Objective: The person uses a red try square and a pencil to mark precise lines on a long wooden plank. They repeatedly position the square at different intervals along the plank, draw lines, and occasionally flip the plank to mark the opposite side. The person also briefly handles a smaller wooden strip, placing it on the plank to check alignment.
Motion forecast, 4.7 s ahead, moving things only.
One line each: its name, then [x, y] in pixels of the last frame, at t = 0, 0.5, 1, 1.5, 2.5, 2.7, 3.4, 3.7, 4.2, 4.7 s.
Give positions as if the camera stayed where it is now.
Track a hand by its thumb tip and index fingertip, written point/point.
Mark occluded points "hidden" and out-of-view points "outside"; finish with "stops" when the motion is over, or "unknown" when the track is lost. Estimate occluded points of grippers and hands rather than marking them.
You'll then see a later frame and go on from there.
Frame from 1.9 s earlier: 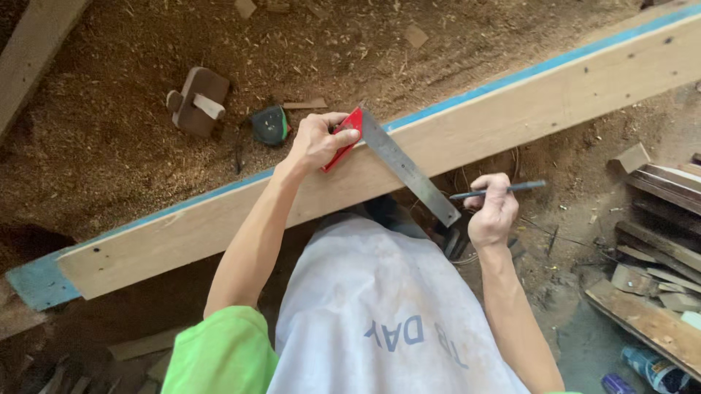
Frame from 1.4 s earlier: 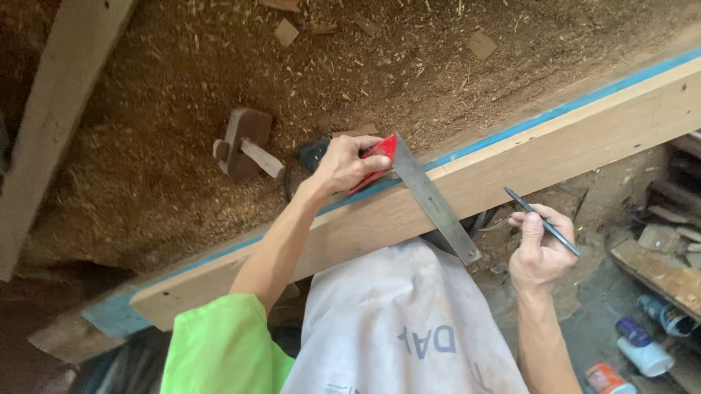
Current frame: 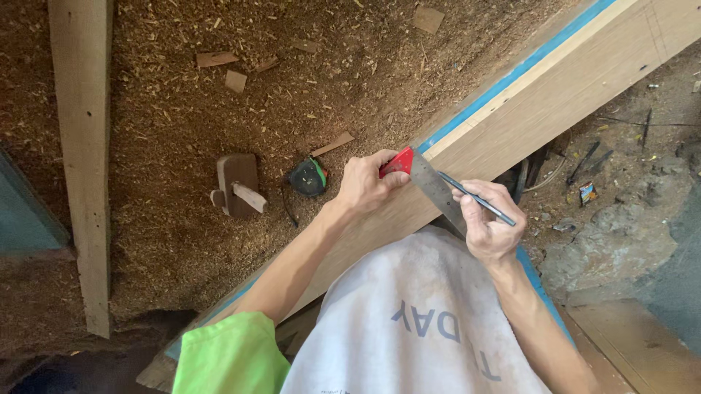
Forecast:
try square with red handle: [425, 177] [426, 178] [429, 181] [433, 179] [434, 177] [435, 176] [468, 146] stops
dark pencil: [478, 199] [472, 190] [519, 232] [511, 220] [510, 228] [534, 217] [533, 200] [532, 197] [528, 166] [557, 198]
left hand: [408, 179]/[401, 156] [407, 178]/[399, 157] [408, 179]/[398, 158] [410, 173]/[402, 152] [411, 173]/[401, 155] [412, 172]/[401, 154] [447, 146]/[436, 126] stops
right hand: [468, 195]/[469, 185] [461, 187]/[461, 176] [509, 226]/[508, 218] [502, 214]/[501, 206] [501, 221]/[500, 212] [525, 213]/[524, 206] [526, 194]/[526, 190] [523, 190]/[520, 186] [520, 159]/[518, 153] [548, 190]/[547, 185]

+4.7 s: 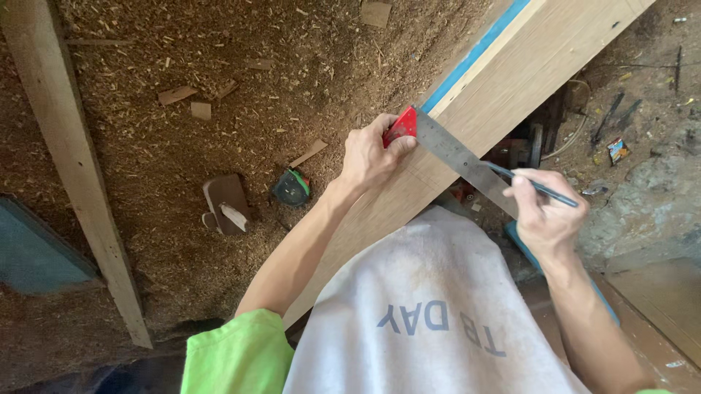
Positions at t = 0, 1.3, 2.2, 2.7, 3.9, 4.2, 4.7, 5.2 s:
try square with red handle: [438, 140] [440, 131] [386, 176] [327, 360] [252, 335] [233, 347] [235, 344] [237, 337]
dark pencil: [531, 184] [491, 138] [568, 197] [421, 278] [226, 294] [207, 314] [201, 320] [200, 315]
left hand: [415, 140]/[401, 125] [420, 135]/[406, 119] [348, 205]/[346, 195] [371, 345]/[357, 353] [247, 302]/[223, 330] [231, 304]/[209, 337] [230, 305]/[211, 336] [223, 308]/[210, 339]
right hand: [521, 176]/[520, 171] [479, 136]/[479, 129] [558, 192]/[527, 188] [409, 296]/[429, 289] [239, 301]/[235, 296] [218, 320]/[217, 315] [215, 324]/[210, 323] [218, 319]/[209, 318]

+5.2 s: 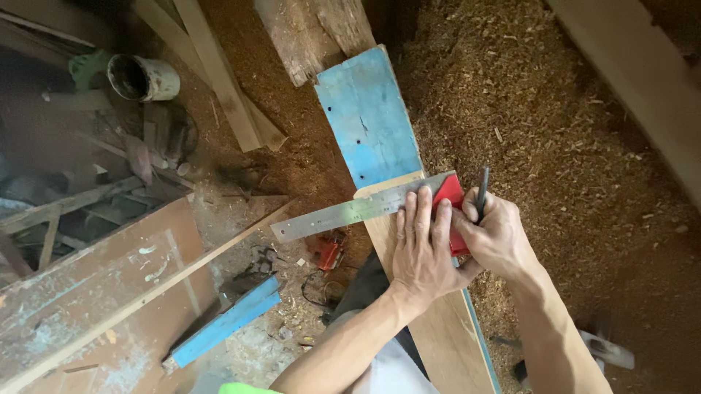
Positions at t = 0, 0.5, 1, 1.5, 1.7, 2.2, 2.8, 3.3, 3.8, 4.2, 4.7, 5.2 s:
try square with red handle: [394, 199] [393, 200] [366, 201] [389, 198] [391, 198] [392, 224] [394, 219] [395, 217] [390, 216] [397, 219] [415, 264] [422, 286]
dark pencil: [482, 194] [527, 175] [379, 189] [503, 135] [501, 160] [487, 222] [488, 224] [502, 191] [448, 182] [514, 218] [517, 276] [523, 302]
left hand: [477, 257]/[440, 199] [483, 251]/[444, 200] [481, 264]/[457, 204] [483, 250]/[445, 197] [484, 252]/[443, 197] [490, 275]/[472, 217] [489, 268]/[464, 210] [493, 267]/[462, 215] [491, 265]/[462, 218] [490, 282]/[459, 228] [501, 316]/[492, 270] [511, 346]/[501, 297]
right hand: [454, 214]/[475, 222] [509, 187]/[492, 186] [369, 193]/[371, 189] [484, 136]/[492, 147] [479, 176]/[483, 196] [469, 241]/[486, 240] [464, 236]/[488, 240] [477, 191]/[469, 186] [439, 188]/[436, 188] [476, 232]/[494, 235] [488, 286]/[515, 296] [494, 305]/[517, 317]

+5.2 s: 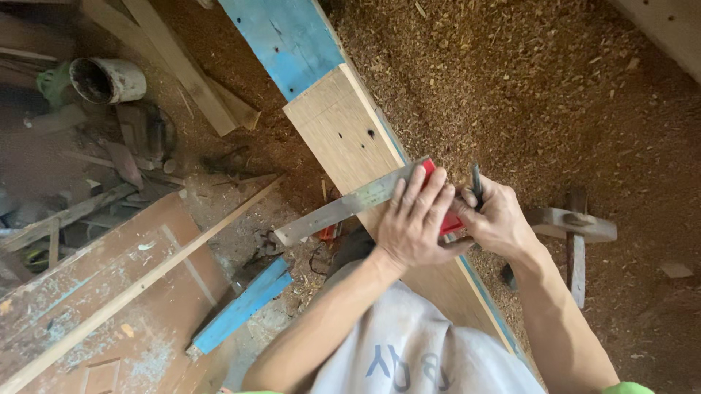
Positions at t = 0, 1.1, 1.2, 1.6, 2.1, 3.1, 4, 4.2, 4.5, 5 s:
try square with red handle: [372, 195] [373, 188] [373, 188] [375, 189] [355, 196] [378, 200] [378, 193] [377, 193] [360, 199] [375, 193]
dark pencil: [478, 188] [476, 185] [477, 187] [504, 163] [361, 180] [471, 195] [479, 176] [484, 155] [368, 184] [415, 146]
left hand: [472, 236]/[447, 182] [470, 223]/[426, 176] [469, 222]/[426, 176] [469, 219]/[426, 176] [465, 224]/[441, 190] [473, 234]/[442, 183] [474, 225]/[436, 176] [469, 223]/[437, 179] [463, 234]/[452, 203] [464, 229]/[434, 182]
right hand: [450, 200]/[474, 205] [447, 200]/[449, 192] [447, 200]/[448, 192] [479, 164]/[467, 162] [348, 189]/[351, 181] [456, 214]/[468, 209] [457, 185]/[466, 187] [471, 148]/[464, 153] [357, 191]/[361, 183] [402, 145]/[406, 145]

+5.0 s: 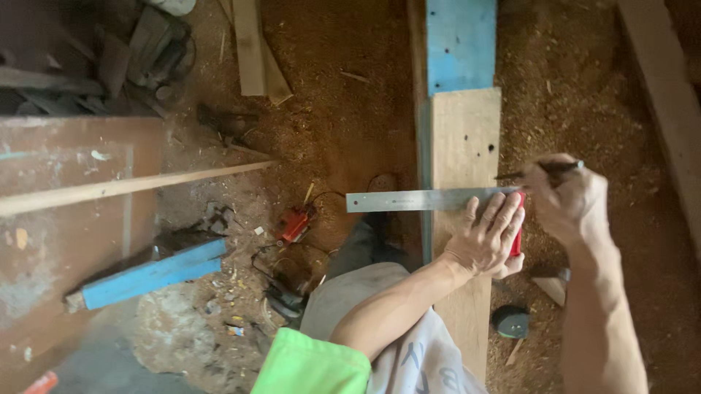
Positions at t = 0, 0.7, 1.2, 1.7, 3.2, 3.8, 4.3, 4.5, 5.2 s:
try square with red handle: [451, 199] [458, 195] [543, 340] outside outside outside outside outside outside
dark pencil: [542, 170] [541, 209] outside hidden outside outside outside outside outside
long pale wooden plank: [464, 323] [464, 323] [464, 323] outside outside outside stops
left hand: [520, 254]/[518, 207] [513, 262]/[510, 215] [432, 362]/[452, 346] outside outside outside outside outside outside
right hand: [536, 164]/[528, 167] [525, 212]/[517, 215] outside outside outside outside outside outside outside

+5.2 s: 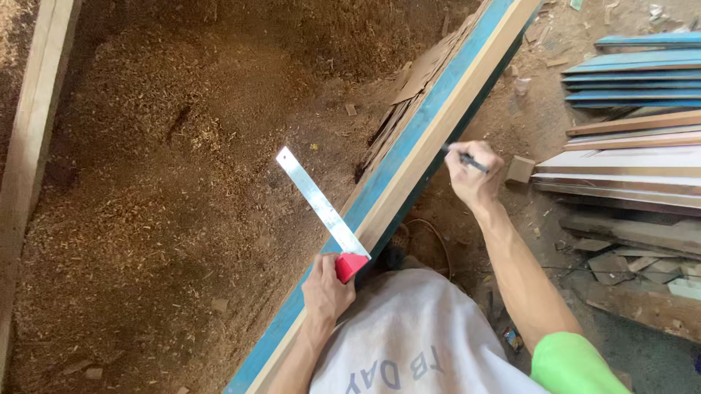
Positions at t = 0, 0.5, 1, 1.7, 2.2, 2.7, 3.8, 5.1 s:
try square with red handle: [337, 228] [305, 234] [228, 303] [263, 347] [283, 369] [284, 361] stops
dark pencil: [467, 160] [463, 206] [417, 239] [355, 332] [319, 365] [308, 379] [342, 382] [327, 375]
left hand: [351, 271]/[339, 256] [315, 263]/[314, 256] [224, 343]/[218, 335] [238, 351]/[243, 338] [264, 372]/[267, 352] [266, 368]/[264, 354] [267, 367]/[265, 353] [271, 364]/[268, 351]
right hand: [454, 148]/[454, 150] [445, 199]/[448, 193] [416, 231]/[407, 245] [345, 326]/[349, 327] [311, 361]/[312, 356] [302, 374]/[302, 369] [335, 374]/[335, 368] [319, 370]/[320, 365]

